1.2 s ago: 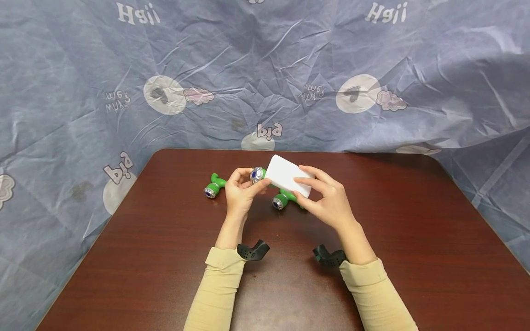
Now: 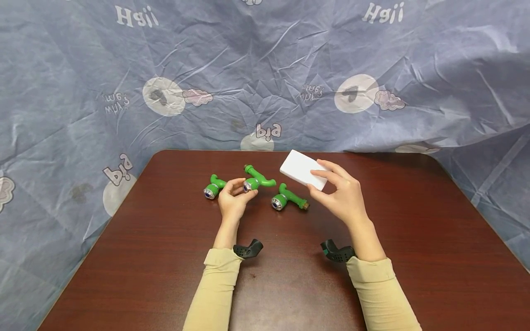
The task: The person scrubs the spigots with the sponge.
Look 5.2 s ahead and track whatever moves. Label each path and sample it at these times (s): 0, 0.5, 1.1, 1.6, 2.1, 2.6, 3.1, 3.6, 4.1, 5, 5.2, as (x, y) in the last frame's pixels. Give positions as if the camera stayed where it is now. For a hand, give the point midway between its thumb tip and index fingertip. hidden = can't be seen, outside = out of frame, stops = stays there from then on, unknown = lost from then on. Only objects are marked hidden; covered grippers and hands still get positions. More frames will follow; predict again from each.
white rectangular sponge: (302, 170) (303, 170) (303, 170) (302, 170) (302, 171) (302, 171) (302, 171) (300, 172) (289, 176) (308, 164) (301, 166)
green spigot with chrome knob: (215, 187) (215, 187) (215, 187) (215, 187) (215, 187) (217, 186) (224, 176) (266, 171) (277, 184) (284, 177) (282, 178)
left hand: (256, 185) (257, 191) (259, 190) (235, 181) (211, 182) (216, 188) (224, 180) (263, 175) (279, 180) stops
right hand: (318, 179) (317, 180) (317, 180) (317, 180) (316, 180) (317, 180) (316, 180) (314, 181) (304, 185) (319, 175) (314, 177)

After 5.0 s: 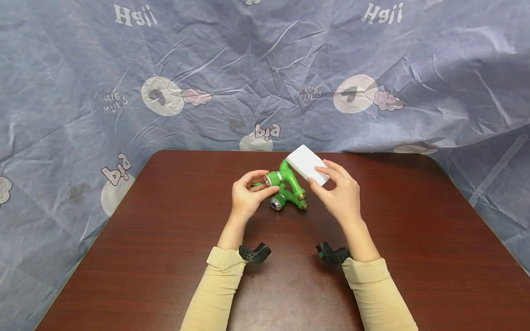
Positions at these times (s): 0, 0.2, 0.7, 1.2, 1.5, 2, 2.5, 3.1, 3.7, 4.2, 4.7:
white rectangular sponge: (307, 165) (300, 166) (309, 163) (297, 168) (292, 172) (292, 172) (298, 169) (302, 167) (298, 167) (289, 173) (294, 172)
green spigot with chrome knob: (282, 177) (281, 178) (279, 176) (278, 182) (277, 184) (279, 185) (281, 185) (282, 184) (278, 183) (271, 183) (270, 182)
right hand: (318, 175) (313, 177) (321, 173) (311, 178) (305, 181) (306, 180) (311, 177) (313, 176) (310, 177) (303, 184) (307, 182)

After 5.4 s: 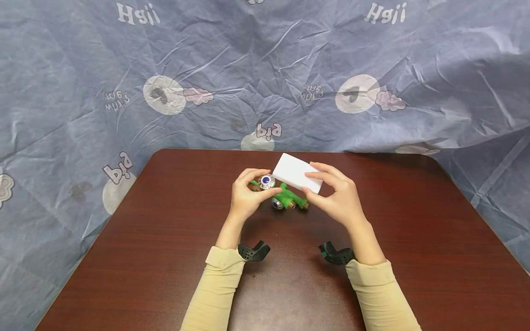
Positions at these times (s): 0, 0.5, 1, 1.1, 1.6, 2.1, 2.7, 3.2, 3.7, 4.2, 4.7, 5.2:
white rectangular sponge: (297, 174) (296, 175) (293, 176) (294, 176) (298, 170) (300, 168) (302, 166) (293, 172) (298, 168) (311, 160) (307, 163) (299, 169)
green spigot with chrome knob: (270, 185) (268, 185) (272, 186) (274, 185) (274, 181) (273, 178) (271, 177) (270, 178) (270, 179) (276, 180) stops
left hand: (281, 181) (278, 185) (282, 185) (282, 185) (281, 181) (280, 179) (277, 178) (277, 177) (271, 171) (271, 172) (275, 177) (282, 186)
right hand: (312, 183) (309, 184) (307, 186) (307, 186) (310, 181) (314, 177) (315, 176) (309, 180) (312, 177) (323, 171) (317, 174) (310, 181)

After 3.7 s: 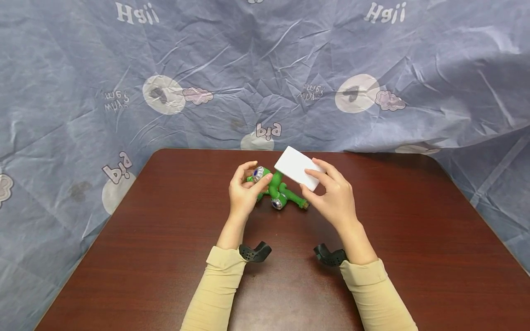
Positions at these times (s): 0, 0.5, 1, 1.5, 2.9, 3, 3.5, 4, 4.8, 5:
white rectangular sponge: (298, 168) (311, 160) (307, 163) (299, 169) (310, 162) (306, 162) (296, 167) (291, 172) stops
green spigot with chrome knob: (270, 179) (276, 180) (279, 175) (279, 177) (276, 169) (274, 167) (271, 168) (266, 169) stops
left hand: (271, 171) (271, 172) (274, 177) (282, 186) (275, 177) (274, 176) (273, 176) (270, 175) (270, 171) (272, 171)
right hand: (312, 177) (323, 170) (316, 174) (309, 181) (321, 172) (319, 172) (311, 177) (306, 181) stops

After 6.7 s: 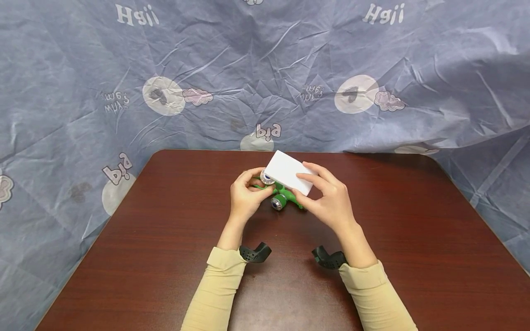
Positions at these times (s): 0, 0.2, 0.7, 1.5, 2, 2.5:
white rectangular sponge: (288, 173) (282, 177) (285, 175) (310, 165) (317, 172) (321, 180)
green spigot with chrome knob: (266, 177) (266, 179) (267, 181) (248, 175) (230, 180) (230, 185)
left hand: (276, 178) (277, 180) (277, 181) (253, 177) (234, 184) (233, 190)
right hand: (302, 184) (299, 188) (301, 185) (321, 174) (327, 178) (331, 185)

